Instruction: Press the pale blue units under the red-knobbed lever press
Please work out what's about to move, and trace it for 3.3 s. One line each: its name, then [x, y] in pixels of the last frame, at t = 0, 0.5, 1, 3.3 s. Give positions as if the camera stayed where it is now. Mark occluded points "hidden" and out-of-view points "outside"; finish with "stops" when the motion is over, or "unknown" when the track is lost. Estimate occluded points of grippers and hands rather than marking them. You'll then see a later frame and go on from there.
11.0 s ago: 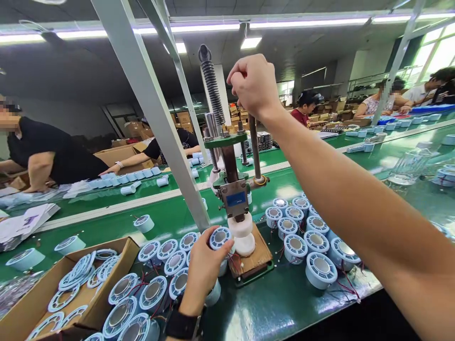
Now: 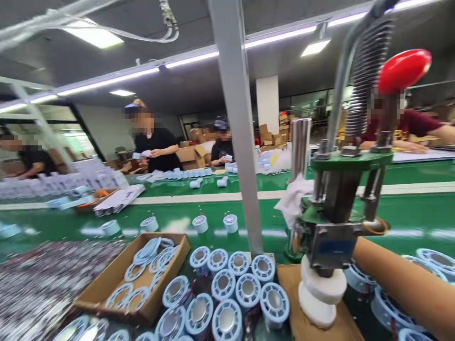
pale blue round unit: hidden outside [249, 338] outside

